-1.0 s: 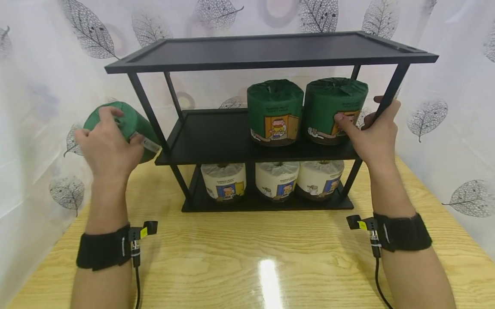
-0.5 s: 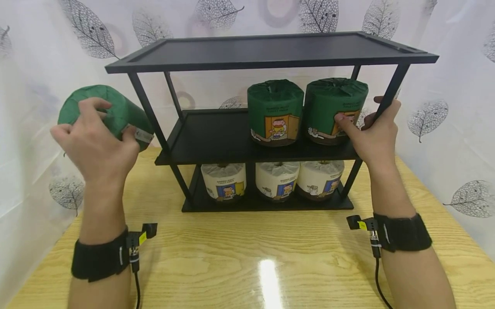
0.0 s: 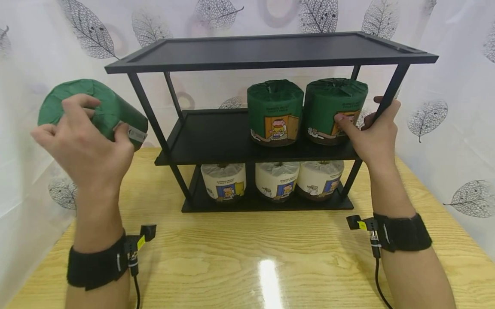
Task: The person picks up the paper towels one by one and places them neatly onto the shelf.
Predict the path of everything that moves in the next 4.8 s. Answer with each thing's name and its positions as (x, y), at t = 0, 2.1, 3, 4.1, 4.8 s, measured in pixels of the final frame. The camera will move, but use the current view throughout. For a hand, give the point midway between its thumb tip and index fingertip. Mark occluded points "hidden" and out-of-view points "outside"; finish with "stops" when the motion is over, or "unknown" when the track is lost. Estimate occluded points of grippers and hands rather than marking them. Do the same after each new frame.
green-wrapped paper roll: (93, 117) (156, 127) (181, 123) (200, 117) (201, 117)
left hand: (103, 109) (174, 142) (195, 138) (195, 127) (197, 113)

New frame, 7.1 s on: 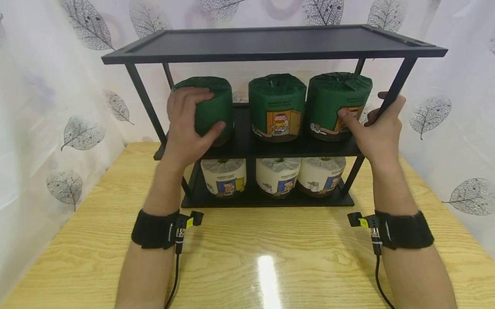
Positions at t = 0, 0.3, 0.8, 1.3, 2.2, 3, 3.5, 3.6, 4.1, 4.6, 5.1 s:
left hand: (216, 107) (219, 106) (232, 106) (231, 108) (223, 108) (216, 110) (233, 107) (234, 110) (234, 111) (229, 108) (221, 106)

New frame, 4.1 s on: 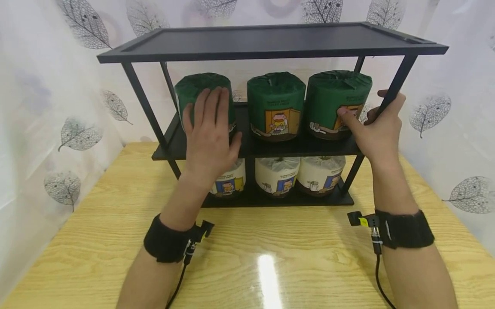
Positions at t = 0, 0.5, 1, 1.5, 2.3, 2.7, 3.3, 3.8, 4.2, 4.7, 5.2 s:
left hand: (232, 110) (228, 107) (219, 105) (221, 103) (233, 108) (230, 108) (222, 107) (208, 107) (206, 107) (227, 111) (228, 113)

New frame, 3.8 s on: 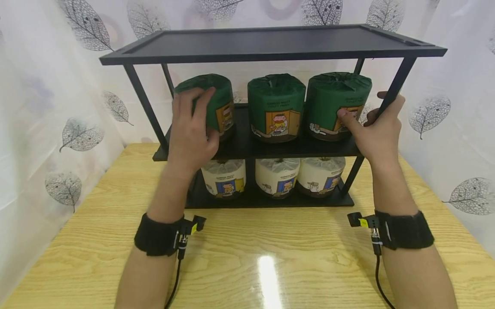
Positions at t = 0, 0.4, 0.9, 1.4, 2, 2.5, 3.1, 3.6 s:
left hand: (209, 108) (207, 108) (227, 112) (229, 114) (222, 108) (218, 110) (213, 111) unknown

